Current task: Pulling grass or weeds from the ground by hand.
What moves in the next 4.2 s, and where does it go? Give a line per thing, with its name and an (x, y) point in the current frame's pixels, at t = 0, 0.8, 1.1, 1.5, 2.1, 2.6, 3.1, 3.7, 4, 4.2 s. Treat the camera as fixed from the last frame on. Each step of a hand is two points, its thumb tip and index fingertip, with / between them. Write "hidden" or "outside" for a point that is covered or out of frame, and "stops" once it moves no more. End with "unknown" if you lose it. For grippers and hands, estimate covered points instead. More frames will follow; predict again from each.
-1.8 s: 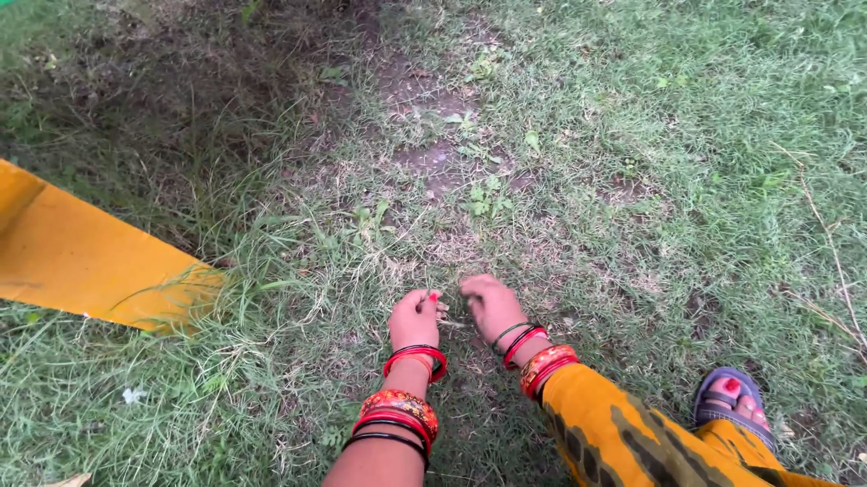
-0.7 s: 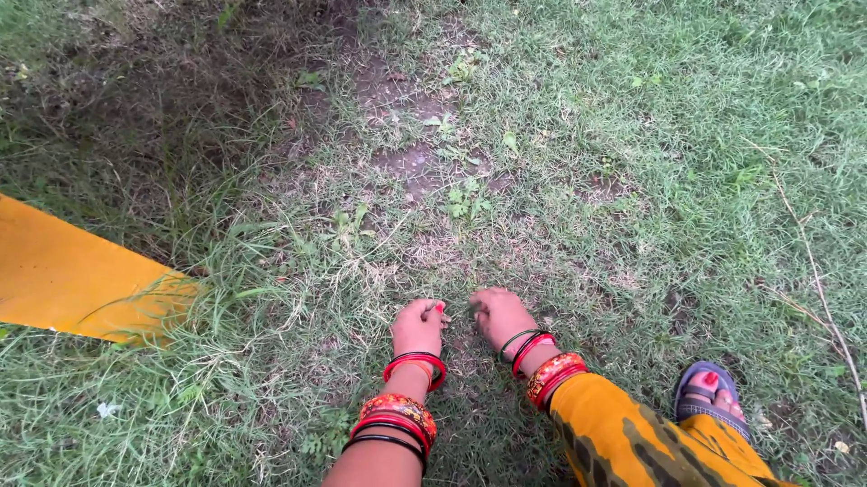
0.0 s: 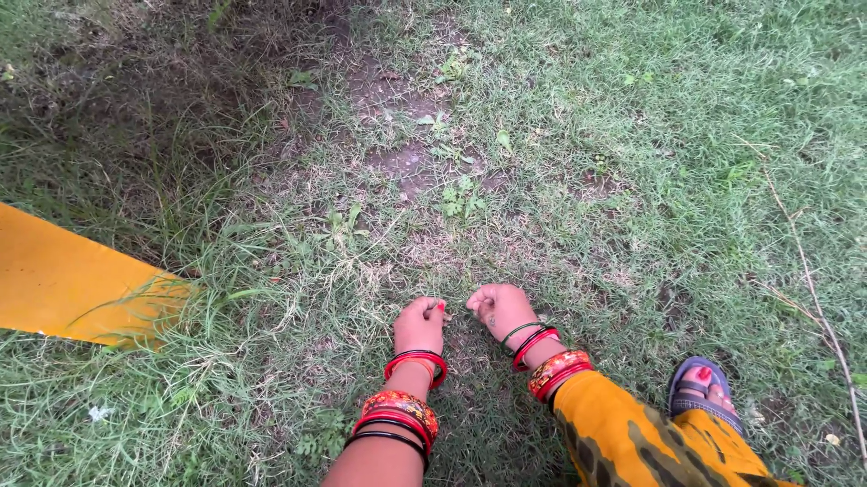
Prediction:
left hand: (440, 307)/(444, 304) (441, 311)/(441, 309) (441, 312)/(441, 308) (439, 312)/(440, 309) (440, 310)/(442, 307) (442, 310)/(442, 308) (443, 315)/(442, 299) (448, 317)/(454, 311) (479, 316)/(481, 294) (503, 316)/(505, 286)
right hand: (484, 308)/(473, 306) (466, 316)/(458, 315) (464, 333)/(456, 327) (464, 329)/(459, 326) (470, 317)/(462, 319) (461, 305)/(451, 306) (480, 300)/(476, 289) (485, 298)/(480, 295) (520, 295)/(515, 284) (542, 283)/(539, 273)

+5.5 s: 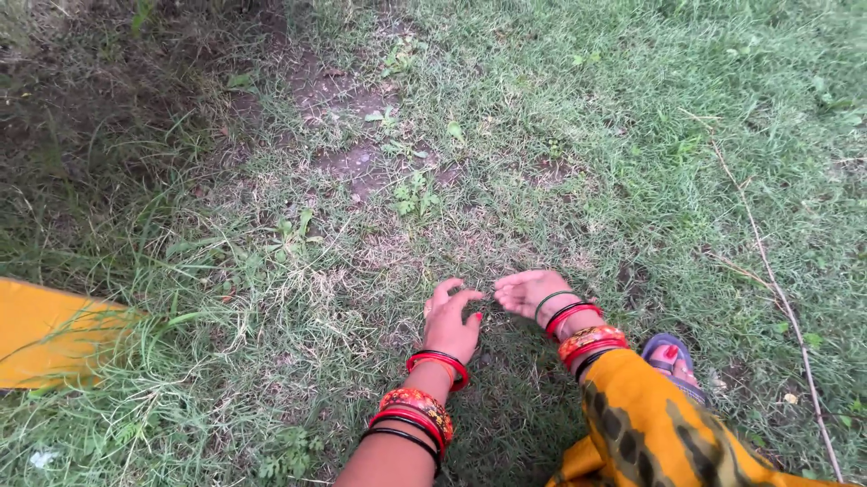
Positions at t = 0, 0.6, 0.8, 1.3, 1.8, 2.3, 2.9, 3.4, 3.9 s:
small clump of thin grass: hidden hidden hidden hidden hidden hidden (441, 324) (446, 345) (424, 306)
left hand: (477, 317)/(479, 296) (466, 320)/(470, 304) (468, 321)/(471, 304) (469, 318)/(472, 305) (460, 320)/(462, 308) (432, 338)/(435, 314) (420, 335)/(422, 324) (440, 355)/(438, 353) (420, 325)/(388, 293)
right hand: (507, 286)/(497, 283) (520, 296)/(507, 280) (507, 290)/(503, 282) (521, 287)/(511, 297) (497, 309)/(497, 297) (488, 297)/(486, 313) (460, 336)/(459, 325) (450, 336)/(446, 337) (435, 326)/(429, 294)

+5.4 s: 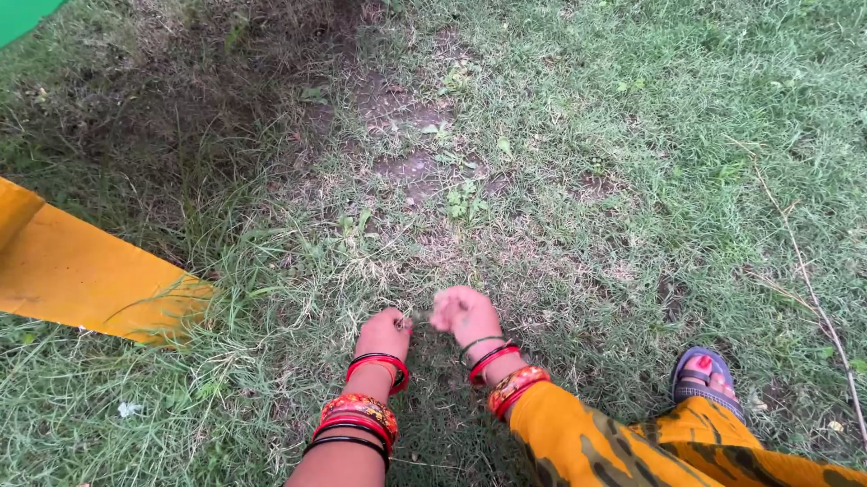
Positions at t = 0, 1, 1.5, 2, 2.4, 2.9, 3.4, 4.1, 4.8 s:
small clump of thin grass: (423, 317) (437, 365) (439, 366) (436, 288) (440, 313) (436, 323) (440, 291) (442, 280) (442, 280)
left hand: (407, 330)/(402, 322) (432, 382)/(430, 374) (427, 373)/(420, 370) (439, 290)/(435, 277) (427, 379)/(414, 351) (408, 348)/(409, 351) (424, 334)/(417, 311) (418, 331)/(421, 324) (411, 318)/(422, 311)
right hand: (444, 308)/(437, 300) (441, 356)/(438, 372) (441, 353)/(437, 366) (442, 250)/(437, 266) (450, 333)/(449, 319) (457, 335)/(448, 334) (451, 335)/(441, 315) (458, 328)/(441, 311) (460, 314)/(448, 315)

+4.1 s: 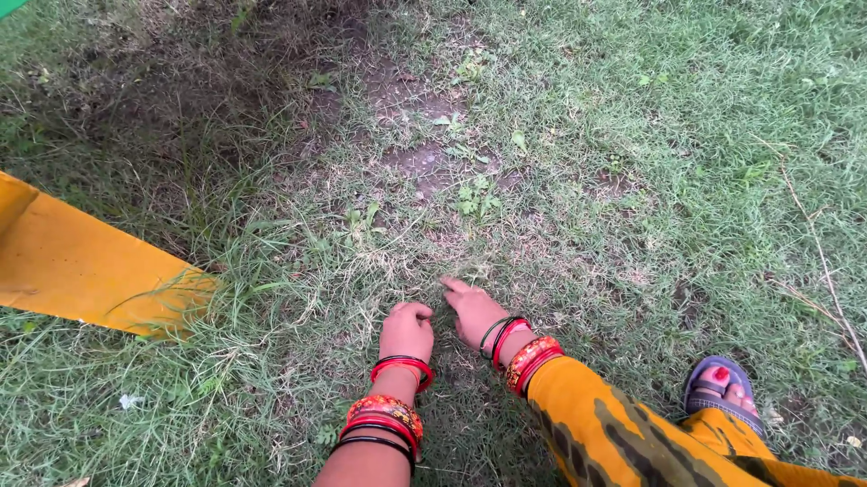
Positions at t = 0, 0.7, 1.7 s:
left hand: (424, 321)/(428, 314) (418, 308)/(429, 301) (442, 321)/(443, 323)
right hand: (464, 319)/(448, 301) (467, 305)/(455, 305) (477, 316)/(480, 296)

